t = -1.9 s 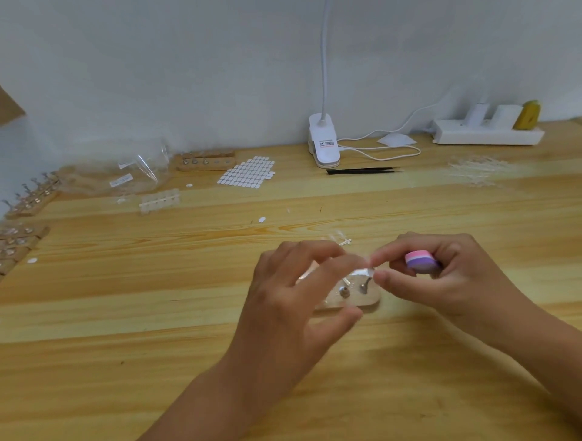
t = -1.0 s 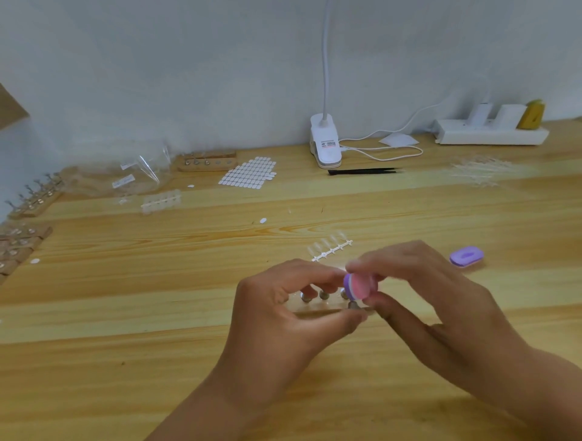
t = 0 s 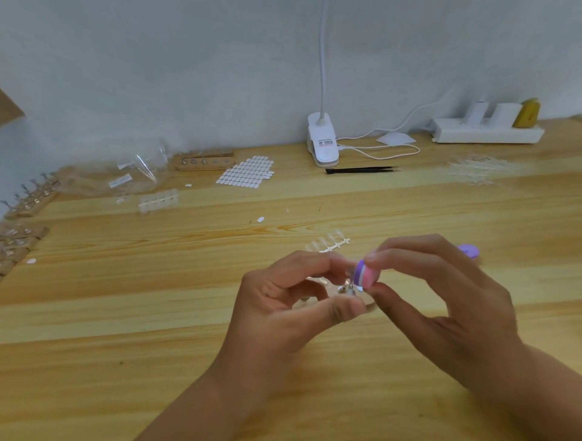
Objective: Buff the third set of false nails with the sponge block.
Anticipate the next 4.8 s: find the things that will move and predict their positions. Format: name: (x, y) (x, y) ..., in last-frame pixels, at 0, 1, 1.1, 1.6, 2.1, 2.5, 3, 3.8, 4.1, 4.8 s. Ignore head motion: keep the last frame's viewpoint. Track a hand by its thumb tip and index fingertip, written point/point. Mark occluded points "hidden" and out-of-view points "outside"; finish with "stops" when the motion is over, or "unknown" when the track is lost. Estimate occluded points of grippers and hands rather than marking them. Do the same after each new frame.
pink and purple sponge buffer: (366, 274) (382, 248) (383, 247) (362, 278) (360, 278) (346, 290) (371, 267) (360, 292) (358, 301) (355, 296)
metal stand with clear false nail: (351, 285) (344, 286) (344, 290) (343, 272) (343, 275) (345, 272) (348, 275) (349, 281) (346, 280) (343, 281)
left hand: (372, 309)/(364, 274) (338, 286)/(353, 268) (334, 281)/(358, 267) (339, 277)/(350, 279) (350, 280)/(357, 279) (352, 278)/(352, 277) (347, 281)/(353, 294) (344, 283)/(362, 301) (346, 280)/(356, 309) (343, 282)/(352, 317)
right hand: (374, 275)/(372, 258) (388, 256)/(386, 235) (391, 255)/(388, 236) (373, 273)/(363, 266) (373, 273)/(364, 256) (367, 281)/(356, 263) (380, 266)/(368, 259) (374, 282)/(360, 269) (374, 289)/(362, 270) (375, 283)/(355, 276)

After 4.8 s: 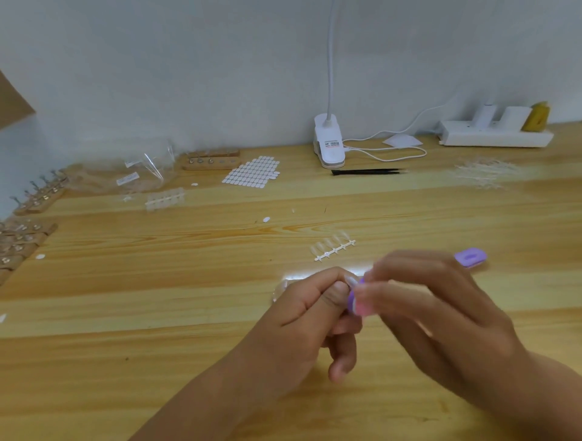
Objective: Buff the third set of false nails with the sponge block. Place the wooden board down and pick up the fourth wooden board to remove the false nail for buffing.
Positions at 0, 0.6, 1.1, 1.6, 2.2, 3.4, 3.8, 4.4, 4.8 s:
pink and purple sponge buffer: (360, 298) (396, 257) stops
rounded wooden nail board: (282, 291) (282, 291) (282, 291) (338, 300) outside hidden hidden hidden hidden
metal stand with clear false nail: (350, 283) (345, 270) (376, 267) (373, 288) hidden hidden hidden hidden hidden
rectangular wooden nail board: (33, 226) (33, 226) (33, 226) (33, 226) (33, 226) (33, 226) (33, 226) (33, 226) (19, 233)
left hand: (350, 284)/(359, 319) (338, 275)/(354, 283) (302, 250)/(312, 239) (324, 316)/(322, 287) (552, 193)/(548, 153) unknown
right hand: (381, 285)/(362, 277) (383, 271)/(381, 253) (367, 277)/(377, 264) (370, 321)/(363, 283) outside unknown

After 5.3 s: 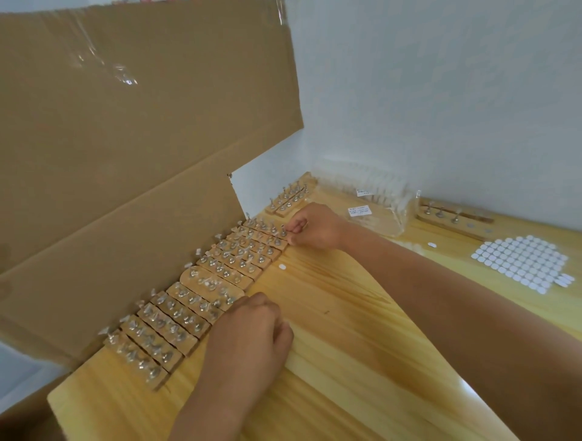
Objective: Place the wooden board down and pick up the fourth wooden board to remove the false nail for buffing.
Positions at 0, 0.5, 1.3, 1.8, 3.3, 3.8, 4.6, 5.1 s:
rectangular wooden nail board: (267, 228) (312, 208) outside outside outside outside outside outside
left hand: (291, 310)/(289, 311) (288, 310)/(282, 316) outside outside outside outside outside outside
right hand: (292, 239)/(291, 231) (341, 224)/(348, 219) outside outside outside outside outside outside

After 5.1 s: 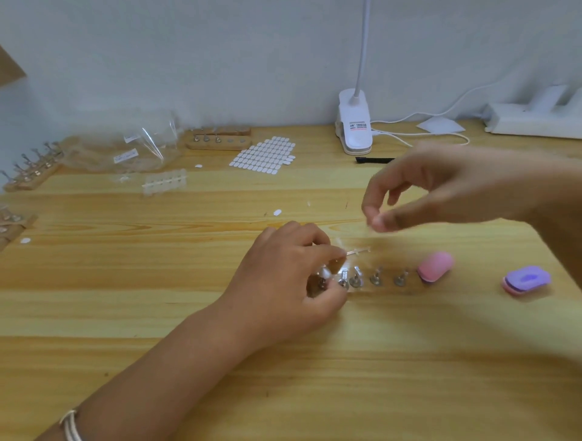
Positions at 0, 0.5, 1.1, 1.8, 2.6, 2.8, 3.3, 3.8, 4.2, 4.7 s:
plastic strip of clear nail tips: (355, 252) hidden hidden (350, 246) (355, 252) hidden hidden hidden (335, 257) (354, 255)
clear false nail: (371, 228) (344, 269) stops
clear false nail: hidden hidden hidden hidden (366, 234) (365, 267) (356, 270) stops
left hand: (341, 279)/(350, 253) (357, 287)/(346, 276) (351, 288)/(346, 279) (354, 283)/(352, 251) (354, 284)/(351, 255) (359, 286)/(357, 253) (367, 275)/(354, 275) (368, 280)/(353, 262) (366, 294)/(338, 277) (364, 292)/(343, 263)
right hand: (362, 229)/(369, 230) (329, 272)/(332, 275) (333, 264)/(342, 264) (357, 238)/(344, 229) (357, 233)/(364, 232) (362, 268)/(365, 270) (349, 271)/(347, 269) (354, 258)/(353, 264) (335, 249)/(324, 246) (340, 241)/(339, 239)

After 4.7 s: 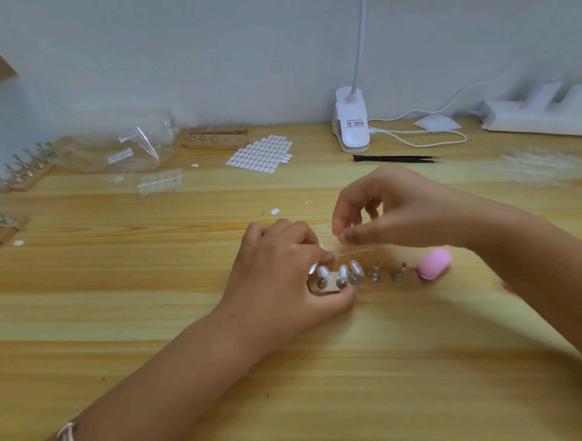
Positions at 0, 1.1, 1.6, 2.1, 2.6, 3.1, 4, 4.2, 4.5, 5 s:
rectangular wooden nail board: (366, 280) (375, 276) (365, 282) (365, 282) (365, 282) (365, 282) (378, 269) (378, 269) (378, 276) (366, 285)
plastic strip of clear nail tips: (353, 254) hidden (353, 254) (336, 258) (346, 253) (361, 237) hidden hidden hidden (350, 242)
clear false nail: (338, 240) (378, 266) stops
clear false nail: hidden hidden hidden hidden (336, 248) (420, 244) (408, 269) stops
left hand: (363, 291)/(342, 262) (385, 270)/(380, 267) (380, 293)/(355, 246) (341, 325)/(335, 265) (348, 318)/(337, 265) (381, 295)/(364, 239) (414, 269)/(404, 272) (412, 271)/(405, 274) (418, 285)/(406, 253) (315, 274)/(326, 266)
right hand: (339, 240)/(338, 238) (373, 262)/(373, 262) (363, 211)/(363, 214) (327, 255)/(326, 245) (334, 243)/(332, 242) (418, 242)/(417, 244) (396, 261)/(406, 265) (397, 263)/(410, 270) (398, 263)/(416, 272) (432, 246)/(430, 249)

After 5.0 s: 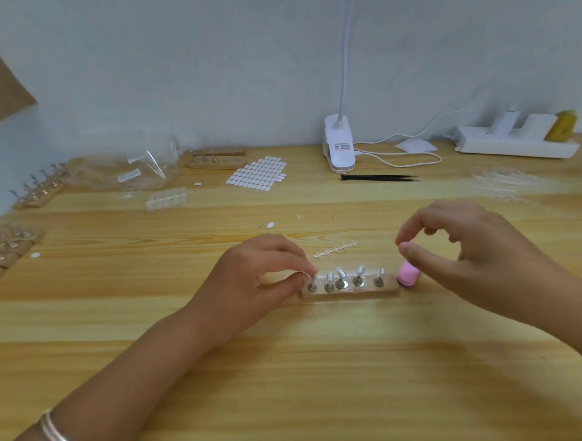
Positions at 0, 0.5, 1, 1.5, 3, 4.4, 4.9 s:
pink and purple sponge buffer: (408, 274) (408, 274) (414, 273) (419, 251) (392, 289) (391, 310) (390, 305)
metal stand with clear false nail: (312, 283) (312, 282) (312, 282) (314, 281) (360, 302) (365, 311) (365, 309)
left hand: (305, 277)/(315, 270) (312, 272)/(314, 273) (308, 281)/(319, 250) (315, 285)/(317, 283) (374, 331)/(364, 312) (374, 325)/(379, 316) (363, 311)/(382, 322)
right hand: (402, 251)/(401, 254) (430, 267)/(427, 268) (427, 285)/(417, 270) (419, 255)/(415, 248) (407, 285)/(396, 269) (400, 300)/(387, 290) (403, 296)/(386, 289)

